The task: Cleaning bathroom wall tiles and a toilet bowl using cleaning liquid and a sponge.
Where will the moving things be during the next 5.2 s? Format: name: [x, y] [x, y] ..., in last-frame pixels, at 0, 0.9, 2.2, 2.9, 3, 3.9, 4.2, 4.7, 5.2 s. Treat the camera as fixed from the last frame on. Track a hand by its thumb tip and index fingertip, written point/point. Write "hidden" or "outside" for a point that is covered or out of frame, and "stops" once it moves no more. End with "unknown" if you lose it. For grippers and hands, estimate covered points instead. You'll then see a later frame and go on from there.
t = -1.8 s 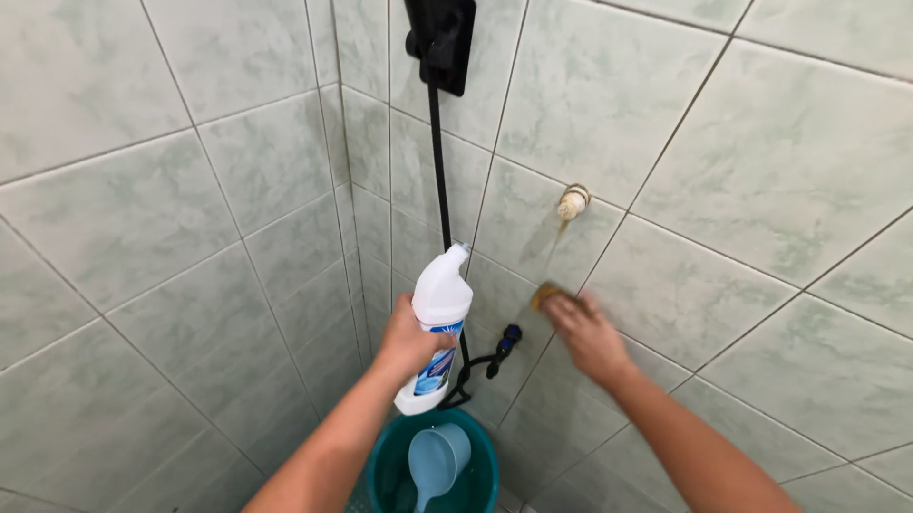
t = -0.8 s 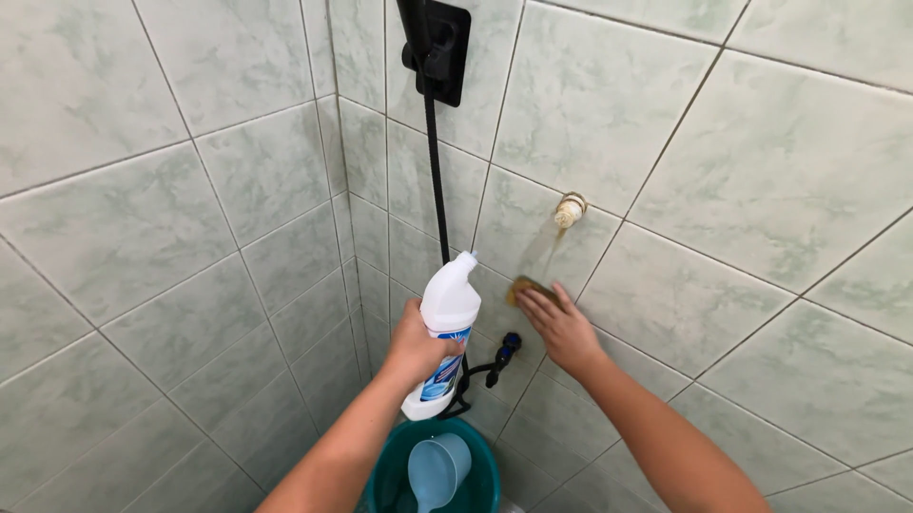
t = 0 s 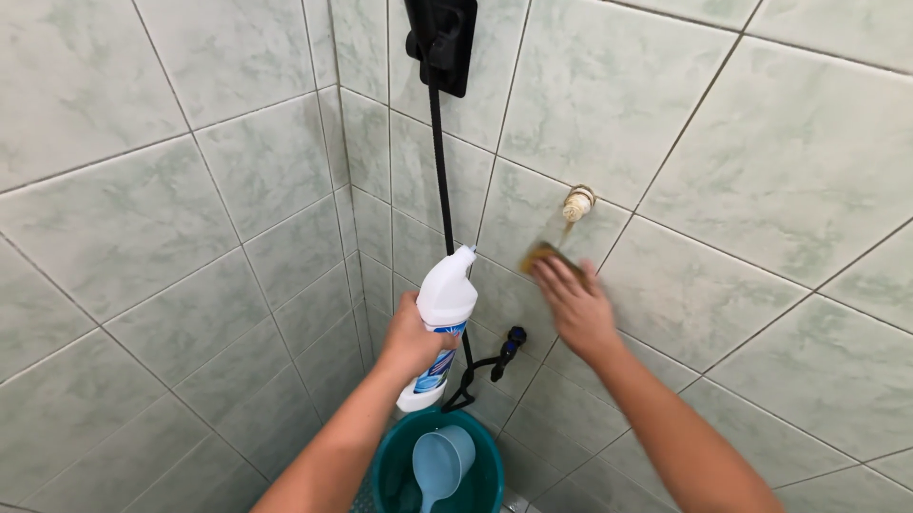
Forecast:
white cleaner bottle: [439, 328] [419, 328] [390, 331] [391, 326] [393, 322] [440, 342] [445, 358] [472, 369] [503, 371]
yellow and green sponge: [546, 259] [478, 254] [444, 210] [434, 156] [451, 235] [644, 191] [587, 260] [629, 258] [630, 352]
left hand: [454, 341]/[427, 297] [436, 341]/[406, 299] [408, 339]/[376, 304] [408, 338]/[377, 298] [410, 338]/[379, 297] [456, 359]/[430, 311] [463, 374]/[434, 325] [487, 385]/[462, 336] [520, 389]/[493, 336]
right hand: [561, 302]/[537, 266] [496, 291]/[474, 264] [458, 255]/[445, 225] [451, 201]/[437, 168] [464, 269]/[447, 243] [629, 244]/[634, 201] [594, 300]/[589, 267] [622, 300]/[615, 270] [652, 392]/[621, 360]

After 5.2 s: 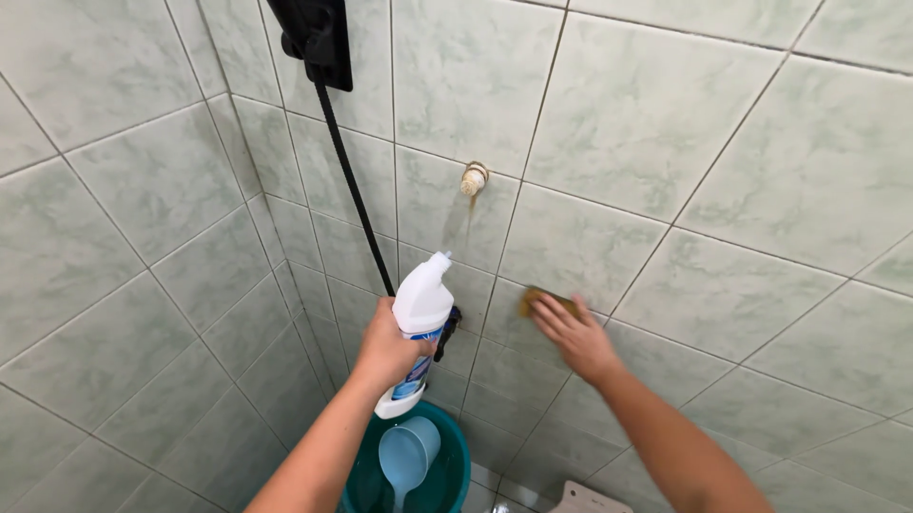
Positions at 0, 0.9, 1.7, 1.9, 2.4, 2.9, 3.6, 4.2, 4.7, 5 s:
white cleaner bottle: [417, 333] [426, 340] [452, 335] [450, 332] [432, 335] [398, 335] [375, 354] [358, 345] [348, 325] [338, 326]
yellow and green sponge: [544, 304] [491, 285] [526, 293] [594, 234] [512, 314] [463, 288] [482, 346] [458, 388] [442, 390] [438, 394]
left hand: [433, 347]/[404, 304] [443, 353]/[413, 309] [469, 351]/[442, 307] [465, 346]/[438, 304] [448, 350]/[421, 306] [415, 348]/[386, 307] [384, 368]/[384, 330] [375, 362]/[393, 339] [368, 353]/[391, 323] [358, 352]/[381, 324]
right hand: [566, 335]/[536, 312] [504, 318]/[480, 289] [543, 329]/[519, 298] [592, 277]/[587, 238] [533, 345]/[503, 315] [482, 324]/[461, 296] [492, 345]/[482, 328] [483, 369]/[449, 363] [473, 374]/[438, 367] [470, 380]/[434, 369]

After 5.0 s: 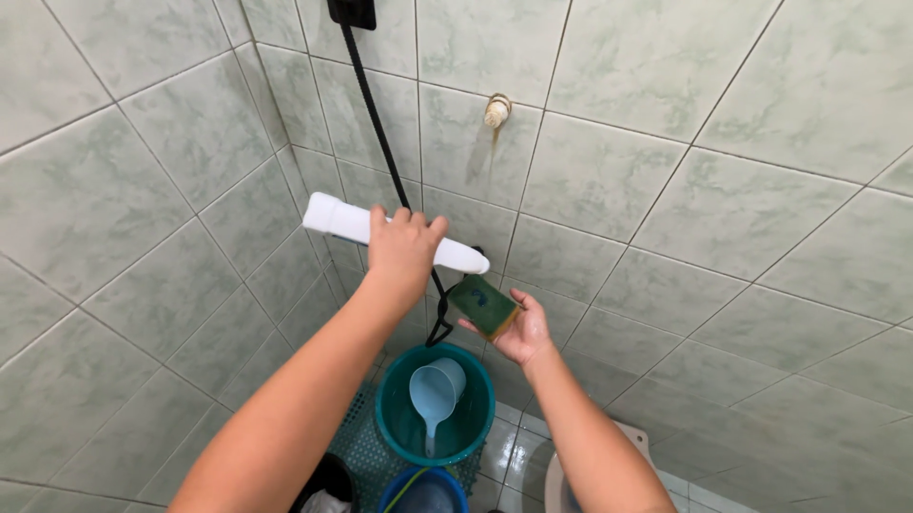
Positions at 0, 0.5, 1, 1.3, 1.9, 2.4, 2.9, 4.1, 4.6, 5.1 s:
white cleaner bottle: [395, 235] [391, 256] [434, 302] [434, 310] [434, 315] [432, 320] [434, 320] [440, 310] [435, 311] [428, 312]
yellow and green sponge: [482, 305] [473, 318] [504, 302] [550, 219] [485, 282] [501, 256] [540, 246] [498, 266] [489, 275] [486, 295]
left hand: [414, 259]/[434, 232] [411, 270]/[426, 251] [441, 316]/[427, 279] [447, 323]/[429, 290] [443, 332]/[425, 304] [442, 333]/[424, 305] [444, 334]/[427, 306] [449, 324]/[432, 297] [445, 324]/[428, 297] [438, 325]/[420, 299]
right hand: [511, 290]/[477, 284] [500, 309]/[469, 300] [527, 296]/[503, 290] [541, 244]/[548, 216] [499, 308]/[487, 287] [515, 286]/[498, 264] [549, 274]/[528, 251] [516, 292]/[497, 272] [501, 301]/[480, 283] [506, 316]/[483, 298]

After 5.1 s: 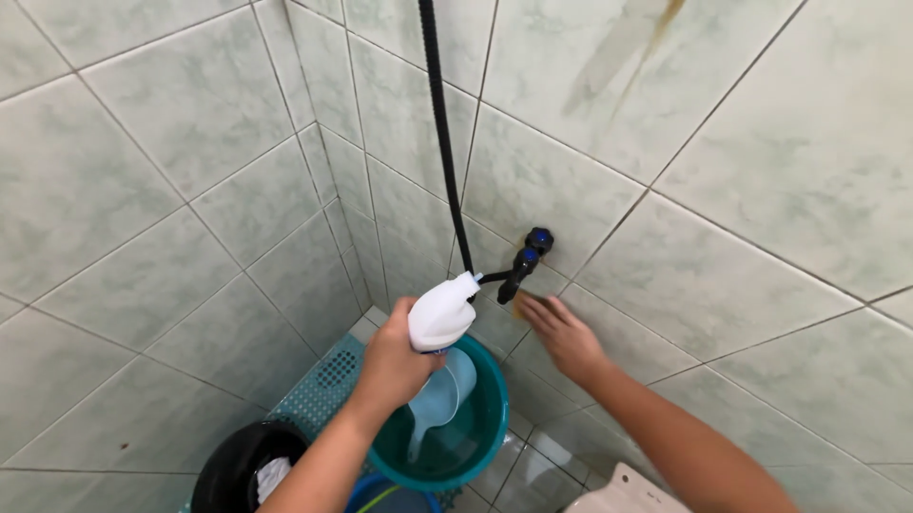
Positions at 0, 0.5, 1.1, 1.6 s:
yellow and green sponge: [529, 304] [552, 358] [563, 371] [536, 336]
right hand: [551, 341]/[524, 307] [576, 387]/[543, 360] [594, 403]/[563, 377] [559, 374]/[542, 347]

